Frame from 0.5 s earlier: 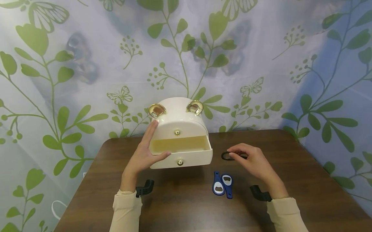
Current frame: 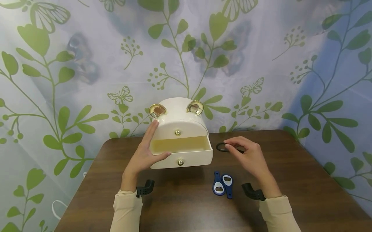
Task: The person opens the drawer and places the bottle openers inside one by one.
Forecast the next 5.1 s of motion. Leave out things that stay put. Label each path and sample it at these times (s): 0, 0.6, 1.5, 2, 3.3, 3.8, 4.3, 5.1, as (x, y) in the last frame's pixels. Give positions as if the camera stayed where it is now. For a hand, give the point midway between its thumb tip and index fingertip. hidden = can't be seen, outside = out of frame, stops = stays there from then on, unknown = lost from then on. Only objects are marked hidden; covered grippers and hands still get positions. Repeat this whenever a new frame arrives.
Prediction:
black bottle opener: (227, 148) (218, 143) (198, 143) (188, 146) (181, 151) stops
right hand: (229, 146) (220, 141) (199, 142) (189, 147) (187, 150) (187, 150) (185, 157) (185, 162)

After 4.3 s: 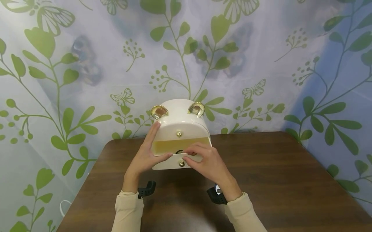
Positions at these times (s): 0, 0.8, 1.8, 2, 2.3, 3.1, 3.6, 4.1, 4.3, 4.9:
cream rectangular drawer with gold knob: (182, 159) (182, 159) (182, 157) (181, 156) (182, 155) (181, 151) (181, 149) stops
left hand: (168, 139) (168, 139) (168, 138) (167, 138) (167, 138) (166, 136) (163, 135) stops

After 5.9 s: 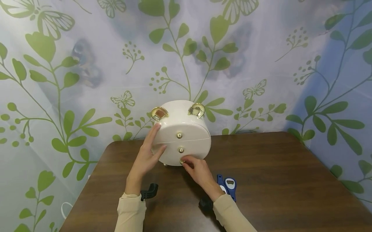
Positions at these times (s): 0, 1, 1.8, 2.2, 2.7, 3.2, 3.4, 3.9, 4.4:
cream rounded drawer with gold knob: (181, 162) (181, 163) (182, 166) (182, 170) (183, 173) stops
right hand: (184, 163) (184, 165) (184, 172) (185, 179) (186, 183) (188, 178) (194, 171) (214, 160) (223, 162)

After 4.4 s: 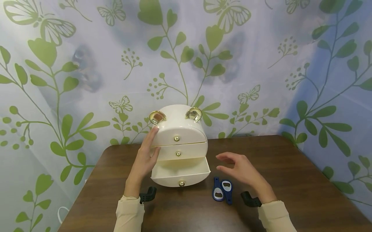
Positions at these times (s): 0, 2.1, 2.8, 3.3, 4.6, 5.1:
blue bottle opener: (228, 191) (227, 190) (227, 191) (226, 186) (215, 172) (205, 166)
right hand: (219, 164) (227, 182) (229, 183) (229, 178) (219, 163) (212, 156)

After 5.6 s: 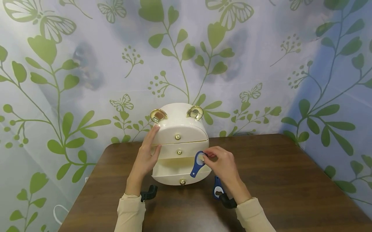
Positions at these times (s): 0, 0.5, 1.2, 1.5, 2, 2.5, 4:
blue bottle opener: (198, 163) (193, 165) (191, 167) (190, 170) (175, 169) stops
right hand: (206, 155) (201, 158) (198, 161) (198, 161) (199, 161) (202, 159) (217, 164)

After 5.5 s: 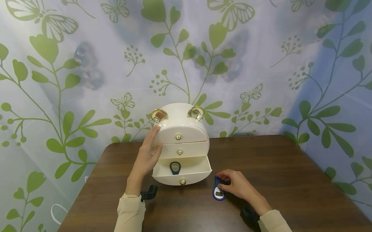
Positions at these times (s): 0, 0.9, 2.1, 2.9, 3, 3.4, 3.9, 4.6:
right hand: (220, 182) (221, 185) (216, 188) (218, 183) (218, 183) (216, 186) (218, 185) (218, 183)

